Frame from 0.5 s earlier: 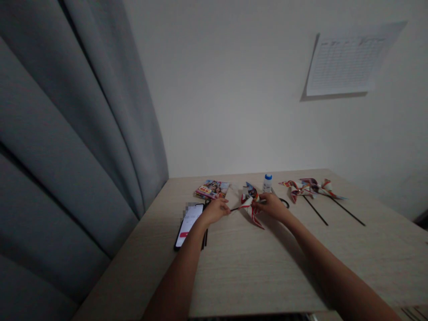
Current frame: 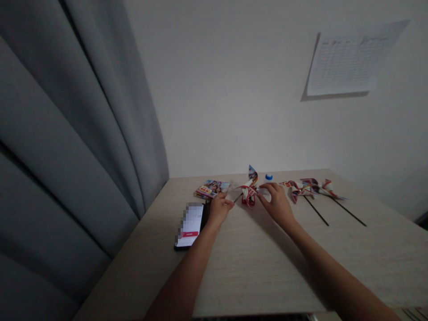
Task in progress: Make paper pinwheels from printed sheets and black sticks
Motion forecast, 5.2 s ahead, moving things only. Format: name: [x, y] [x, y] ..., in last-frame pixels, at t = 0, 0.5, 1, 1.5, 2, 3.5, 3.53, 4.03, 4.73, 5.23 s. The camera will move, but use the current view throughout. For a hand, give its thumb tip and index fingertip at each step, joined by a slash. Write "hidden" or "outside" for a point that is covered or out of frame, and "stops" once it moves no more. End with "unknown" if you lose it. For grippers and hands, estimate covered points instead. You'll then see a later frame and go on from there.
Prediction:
paper pinwheel on black stick: [249, 189] [245, 182] [244, 180] [240, 182] [238, 184] [267, 172] [268, 172] [291, 184] [293, 190] [294, 189]
left hand: [233, 204]/[234, 204] [240, 202]/[242, 202] [242, 203]/[242, 202] [243, 203]/[243, 203] [242, 204]/[242, 203] [270, 193]/[271, 192] [272, 193]/[273, 192] [293, 199]/[295, 200] [290, 202]/[289, 202] [288, 202]/[287, 202]
right hand: [259, 194]/[259, 188] [245, 205]/[245, 205] [242, 208]/[241, 208] [246, 209]/[247, 210] [249, 214]/[249, 214] [274, 202]/[274, 206] [276, 202]/[275, 206] [300, 209]/[299, 210] [304, 211]/[303, 209] [305, 210]/[301, 205]

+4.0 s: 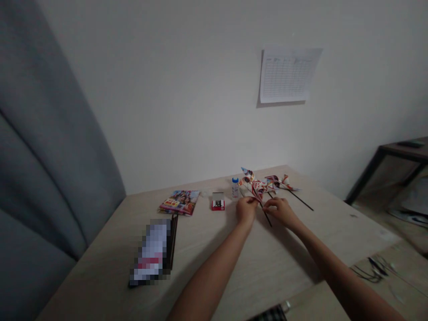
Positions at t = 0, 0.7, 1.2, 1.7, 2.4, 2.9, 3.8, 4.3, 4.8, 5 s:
paper pinwheel on black stick: [253, 186] [256, 191] [257, 190] [262, 190] [260, 189] [255, 192] stops
left hand: [258, 200]/[259, 201] [256, 203]/[255, 203] [253, 204]/[253, 204] [250, 202]/[250, 203] [256, 205]/[255, 202] [230, 208]/[230, 207] [200, 220]/[199, 217] [198, 218]/[194, 209] [193, 217]/[194, 209] [192, 215]/[192, 211]
right hand: [264, 209]/[263, 209] [267, 209]/[267, 207] [268, 208]/[265, 203] [270, 205]/[268, 201] [268, 204]/[264, 201] [239, 209]/[235, 209] [210, 227]/[207, 227] [214, 226]/[208, 226] stops

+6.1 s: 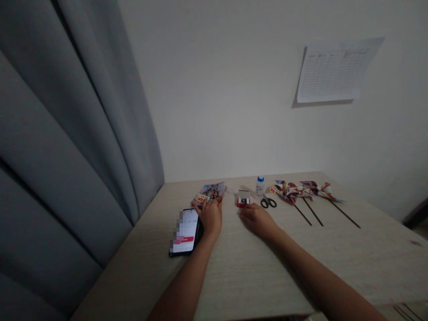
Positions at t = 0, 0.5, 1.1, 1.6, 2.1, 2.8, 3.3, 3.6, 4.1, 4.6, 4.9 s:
square printed sheet: [210, 193] [212, 193] [220, 198] [229, 211] [239, 215] [241, 218] stops
left hand: [219, 203]/[219, 204] [222, 202]/[222, 205] [232, 211]/[231, 213] [234, 215]/[234, 212] [237, 221]/[243, 214] [239, 222]/[235, 208] [239, 222]/[234, 212] [237, 219]/[235, 208] [238, 219]/[234, 207] [238, 217]/[232, 206] [239, 218]/[237, 208]
right hand: [243, 216]/[240, 217] [244, 213]/[240, 211] [249, 207]/[242, 203] [253, 206]/[248, 205] [251, 209]/[245, 207] [244, 219]/[239, 207] [248, 215]/[243, 207] [242, 221]/[235, 211] [243, 223]/[238, 210] [246, 216]/[241, 206] [242, 220]/[236, 209]

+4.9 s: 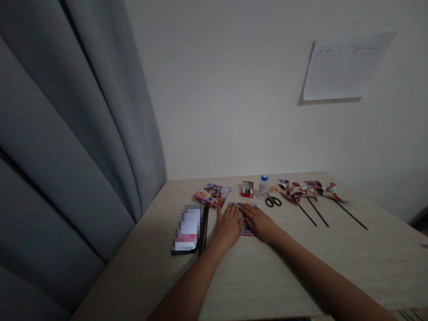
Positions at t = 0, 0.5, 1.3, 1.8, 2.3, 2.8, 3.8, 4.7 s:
square printed sheet: [243, 219] [244, 219] [246, 219] [246, 217] [246, 210] stops
left hand: [243, 217]/[240, 206] [240, 217]/[235, 205] [244, 238]/[243, 211] [244, 228]/[241, 218] [239, 213]/[238, 216] [236, 213]/[236, 201] [237, 214]/[238, 209] [236, 212]/[236, 212]
right hand: [245, 219]/[239, 208] [251, 222]/[246, 211] [258, 226]/[248, 215] [264, 234]/[252, 215] [258, 219]/[251, 218] [256, 210]/[252, 201] [255, 214]/[252, 210] [256, 212]/[252, 210]

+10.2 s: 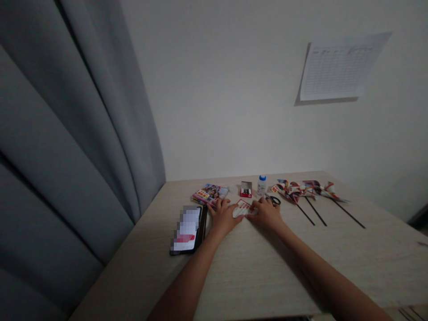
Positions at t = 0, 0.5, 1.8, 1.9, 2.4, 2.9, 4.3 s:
left hand: [243, 216]/[238, 205] [242, 215]/[238, 205] [242, 216]/[238, 205] [242, 216]/[238, 205] [245, 217]/[238, 205] [240, 217]/[237, 206] [222, 219]/[226, 204]

